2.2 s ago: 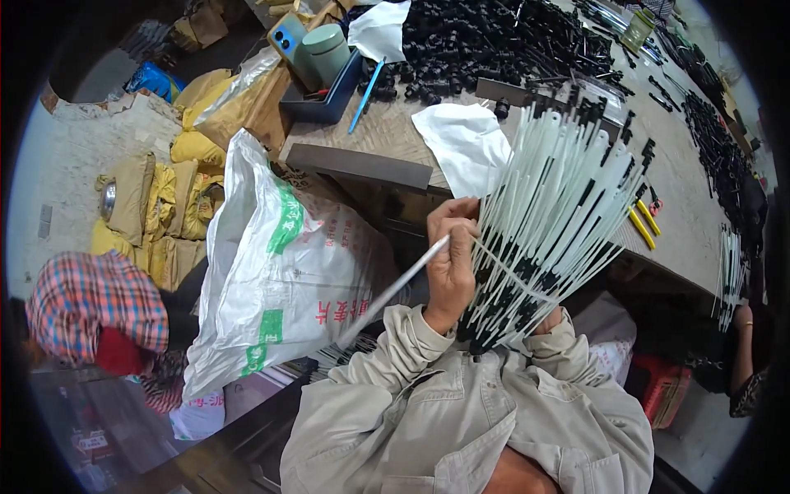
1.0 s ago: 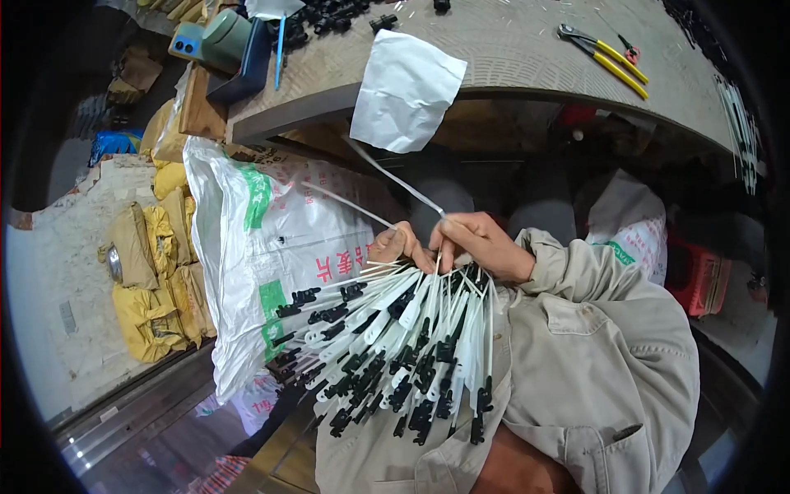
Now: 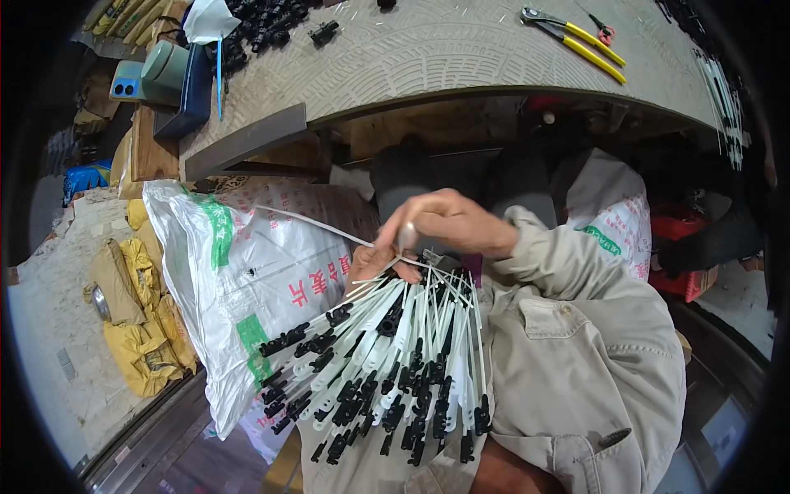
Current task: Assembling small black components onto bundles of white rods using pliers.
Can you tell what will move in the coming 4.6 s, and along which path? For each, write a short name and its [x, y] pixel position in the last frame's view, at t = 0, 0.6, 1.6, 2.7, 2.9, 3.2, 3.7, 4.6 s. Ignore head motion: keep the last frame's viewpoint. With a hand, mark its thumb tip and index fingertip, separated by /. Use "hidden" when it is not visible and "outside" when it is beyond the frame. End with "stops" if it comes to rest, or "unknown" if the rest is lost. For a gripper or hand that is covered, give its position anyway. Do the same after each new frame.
bundle of white rods with black tips: [389, 346] [392, 341] [367, 182] [438, 240] [438, 234] [417, 243] [479, 205] [525, 222]
white tying strap: [352, 237] [333, 226] [280, 236] [522, 216] [510, 200] [496, 200] [464, 211] hidden
left hand: [378, 249]/[406, 264] [346, 251]/[372, 268] [388, 211]/[380, 195] [492, 221]/[484, 216] [479, 211]/[472, 199] [464, 212]/[463, 213] [459, 206]/[449, 209] [470, 207]/[459, 208]
right hand: [416, 221]/[414, 243] [456, 204]/[462, 231] [493, 188]/[503, 216] [458, 179]/[451, 173] [451, 156]/[455, 166] [447, 146]/[443, 153] [481, 239]/[488, 247] [481, 239]/[474, 245]

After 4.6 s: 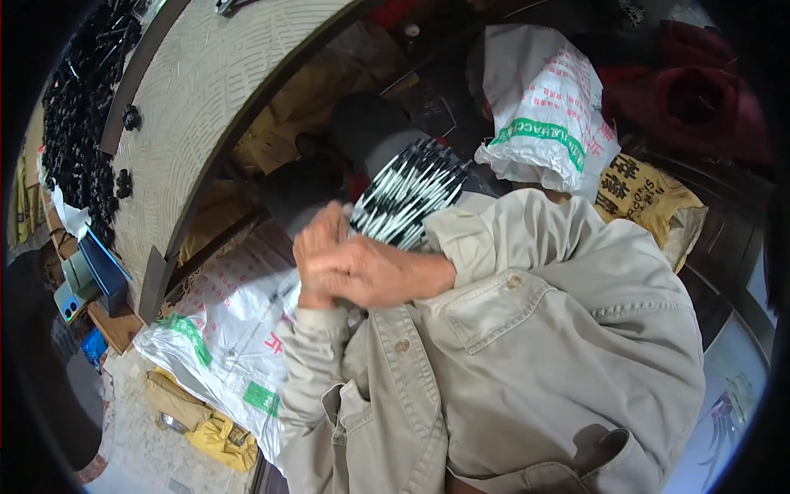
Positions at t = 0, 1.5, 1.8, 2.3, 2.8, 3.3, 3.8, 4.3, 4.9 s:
bundle of white rods with black tips: [397, 204] [351, 233] [354, 228] [355, 226] [353, 230] [341, 215] [344, 213] [355, 228] [344, 222]
white tying strap: hidden [329, 217] [322, 209] [333, 219] [319, 217] [309, 203] [342, 234] [341, 228] [339, 220]
left hand: [344, 215]/[335, 224] [328, 208]/[344, 216] [325, 211]/[342, 218] [324, 208]/[345, 214] [324, 206]/[342, 211] [299, 190]/[309, 191] [333, 219]/[333, 213] [338, 224]/[338, 212] [337, 225]/[336, 211]
right hand: [314, 286]/[325, 284] [361, 239]/[370, 237] [344, 219]/[354, 205] [365, 243]/[375, 231] [332, 231]/[350, 247] [371, 257]/[374, 253] [369, 265]/[381, 249] [288, 211]/[298, 218] [367, 229]/[367, 227]

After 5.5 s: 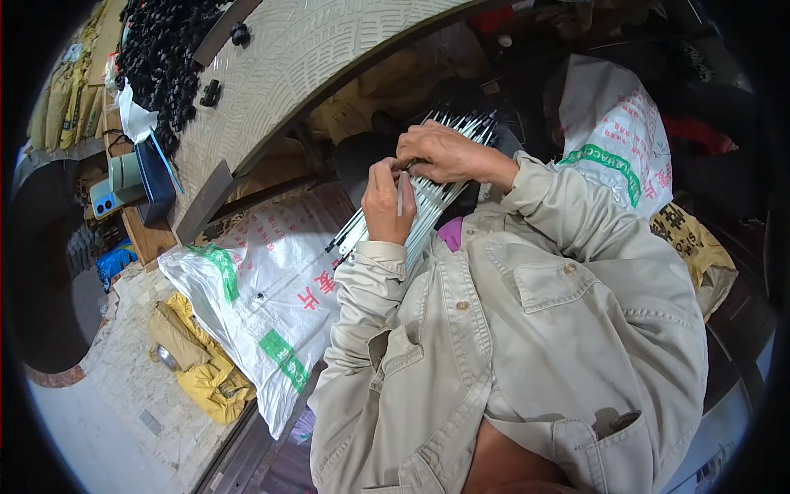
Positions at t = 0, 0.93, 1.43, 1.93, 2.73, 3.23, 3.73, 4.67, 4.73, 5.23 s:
bundle of white rods with black tips: [426, 195] [404, 206] [328, 206] [144, 26] hidden outside [309, 312] [404, 360] [408, 353] [404, 315]
left hand: [405, 177]/[398, 164] [362, 274]/[353, 263] [412, 265]/[334, 231] [100, 91]/[90, 44] outside [331, 32]/[213, 22] [383, 304]/[326, 266] [397, 359]/[406, 373] [400, 351]/[411, 368] [417, 289]/[420, 292]
right hand: [415, 174]/[409, 167] [427, 223]/[375, 221] [385, 241]/[330, 153] unknown

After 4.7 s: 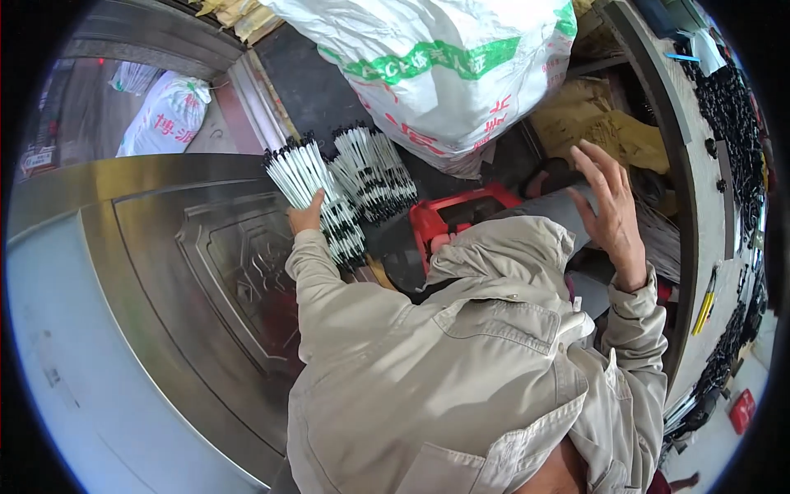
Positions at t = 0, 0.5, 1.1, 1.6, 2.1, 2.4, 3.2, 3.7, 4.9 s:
bundle of white rods with black tips: [316, 200] [345, 179] [345, 179] hidden hidden hidden hidden hidden hidden
red plastic stool: [457, 216] [457, 216] [457, 216] [547, 244] [547, 242] [539, 236] [484, 271] [485, 259] [622, 261]
left hand: [320, 192]/[285, 206] [386, 192]/[374, 193] [463, 170]/[456, 174] [676, 481]/[662, 483] [611, 431]/[618, 424] [530, 254]/[535, 252] [508, 253]/[512, 247] [506, 241]/[505, 237] [611, 124]/[625, 107]
right hand: [578, 192]/[574, 151] [513, 244]/[503, 214] [542, 254]/[548, 239] [557, 255]/[561, 247] [553, 253]/[554, 247] [524, 264]/[525, 264] [527, 253]/[515, 263] [521, 255]/[513, 251] [674, 250]/[681, 245]

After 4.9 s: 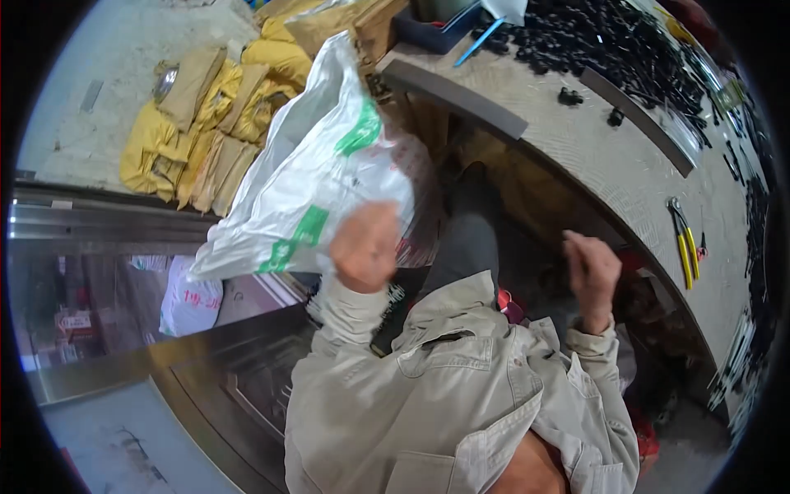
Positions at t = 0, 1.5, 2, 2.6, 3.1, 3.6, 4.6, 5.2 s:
loose bunch of white rods with black tips: hidden [344, 197] [344, 197] [343, 195] [336, 200] [324, 206] [159, 355] hidden
left hand: [395, 217]/[387, 200] [336, 194]/[306, 189] [352, 199]/[320, 185] [357, 200]/[343, 183] [349, 198]/[344, 188] [320, 227]/[315, 201] [160, 306]/[154, 254] unknown
right hand: [576, 246]/[577, 237] [362, 209]/[373, 213] [353, 206]/[357, 201] [354, 208]/[361, 198] [351, 206]/[359, 194] [321, 234]/[331, 207] [203, 372]/[178, 341] unknown

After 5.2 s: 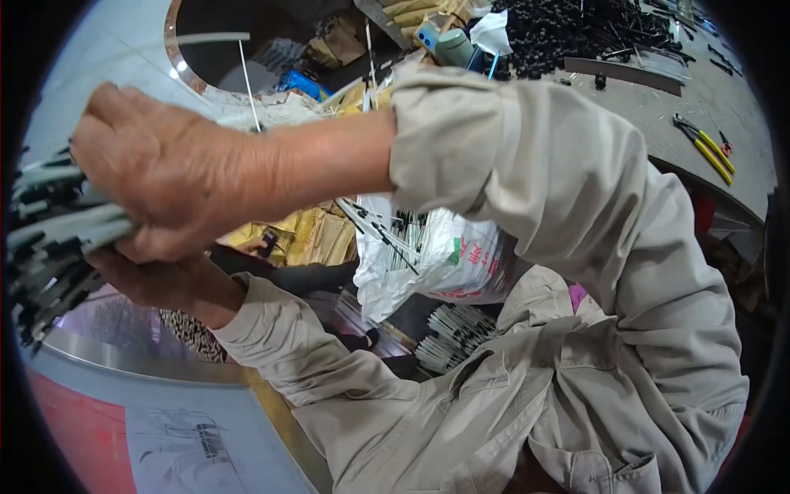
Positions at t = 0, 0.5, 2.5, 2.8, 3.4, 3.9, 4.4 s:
loose bunch of white rods with black tips: [74, 228] [171, 135] [673, 186] [695, 190] [659, 203] [604, 220] [604, 220]
small tangle of white rods: [377, 228] [377, 228] hidden hidden hidden [402, 317] [402, 333]
left hand: [94, 246]/[90, 190] [85, 274]/[58, 200] [674, 108]/[687, 123] [689, 117]/[670, 124] [629, 143]/[639, 139] [385, 288]/[391, 294] [412, 340]/[412, 334]
right hand: [127, 235]/[109, 160] [138, 221]/[110, 166] [672, 107]/[681, 113] [695, 112]/[708, 118] [614, 392]/[598, 399] [473, 304]/[460, 293] [445, 332]/[435, 322]

